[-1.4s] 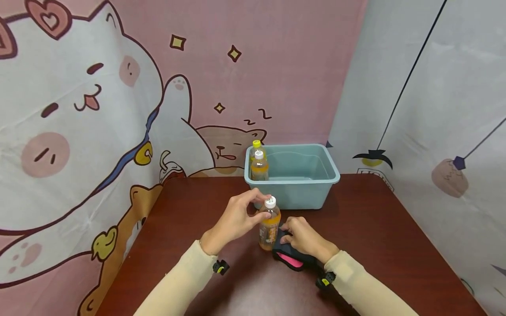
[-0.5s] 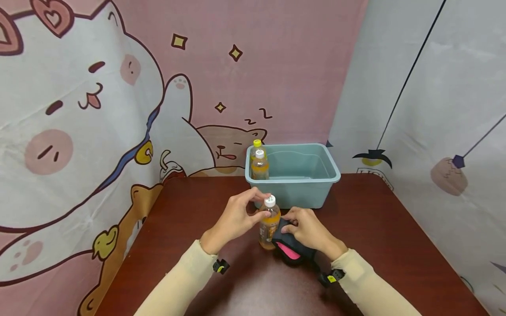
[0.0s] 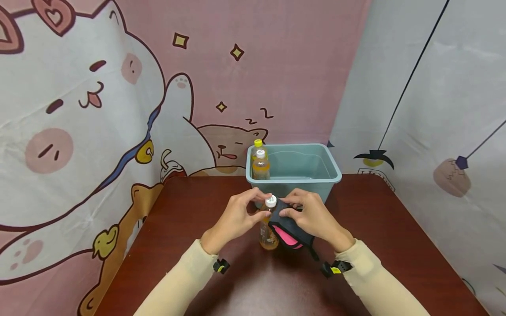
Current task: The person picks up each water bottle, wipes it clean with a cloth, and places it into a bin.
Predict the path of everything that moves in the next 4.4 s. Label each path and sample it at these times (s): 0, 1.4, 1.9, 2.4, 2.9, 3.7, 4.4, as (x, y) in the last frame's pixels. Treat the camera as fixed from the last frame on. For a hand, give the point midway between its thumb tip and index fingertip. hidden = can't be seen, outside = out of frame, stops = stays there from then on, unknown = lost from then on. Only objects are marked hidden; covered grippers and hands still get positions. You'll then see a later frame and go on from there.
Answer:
dark gray and pink cloth: (289, 228) (292, 238) (293, 252) (293, 253) (292, 247) (293, 232) (287, 227)
right hand: (284, 208) (288, 220) (286, 234) (286, 236) (286, 230) (287, 214) (282, 206)

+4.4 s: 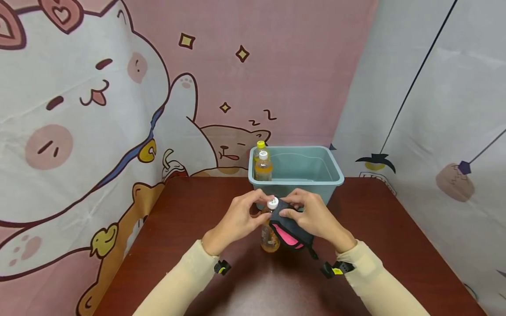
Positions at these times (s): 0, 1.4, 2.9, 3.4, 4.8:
dark gray and pink cloth: (290, 228) (292, 219) (285, 245) (285, 256) (282, 231)
right hand: (285, 208) (295, 198) (282, 228) (281, 242) (280, 211)

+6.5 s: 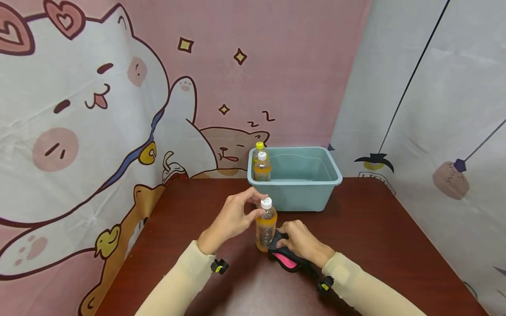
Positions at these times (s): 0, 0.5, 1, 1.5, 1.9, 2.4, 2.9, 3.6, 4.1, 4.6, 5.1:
dark gray and pink cloth: (285, 255) (287, 250) (288, 236) (285, 227) (285, 227) (288, 235) (287, 251) (288, 255) (287, 243) (287, 229) (284, 228)
right hand: (278, 239) (280, 233) (281, 219) (278, 209) (279, 211) (283, 219) (281, 237) (281, 240) (280, 225) (279, 212) (278, 211)

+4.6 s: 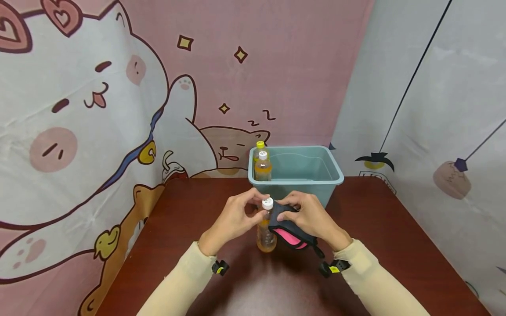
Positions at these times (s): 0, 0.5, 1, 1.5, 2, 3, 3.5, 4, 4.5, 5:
dark gray and pink cloth: (289, 229) (286, 228) (289, 234) (289, 247) (289, 253) (289, 245) (289, 232) (286, 229) (292, 228) (295, 223)
right hand: (281, 212) (280, 211) (283, 216) (281, 234) (281, 239) (283, 227) (282, 214) (281, 211) (287, 212) (290, 206)

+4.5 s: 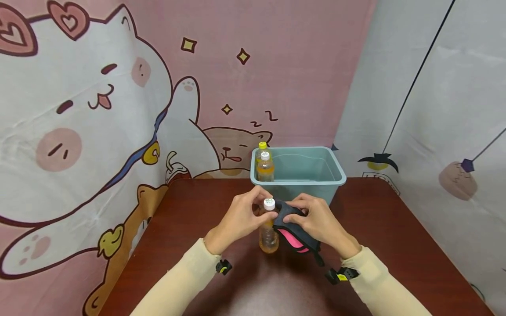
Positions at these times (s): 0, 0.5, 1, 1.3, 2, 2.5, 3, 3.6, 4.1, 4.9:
dark gray and pink cloth: (293, 228) (297, 223) (279, 228) (280, 230) (287, 250) (287, 250) (283, 237) (278, 228) (280, 227) (289, 248)
right hand: (289, 212) (292, 206) (280, 211) (281, 214) (283, 238) (282, 238) (282, 218) (277, 207) (279, 211) (283, 240)

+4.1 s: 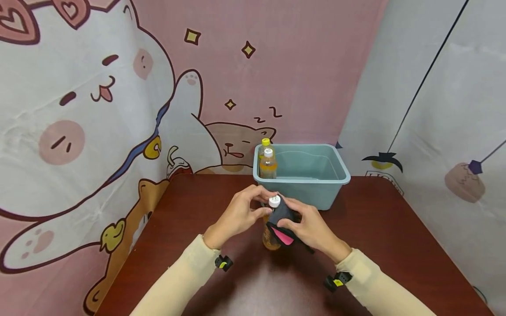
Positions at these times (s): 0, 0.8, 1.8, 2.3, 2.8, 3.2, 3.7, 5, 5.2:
dark gray and pink cloth: (284, 226) (292, 247) (294, 234) (292, 222) (291, 225) (295, 231) (296, 245) (296, 232) (292, 228)
right hand: (283, 210) (286, 238) (288, 223) (284, 207) (285, 211) (289, 218) (288, 233) (288, 216) (286, 212)

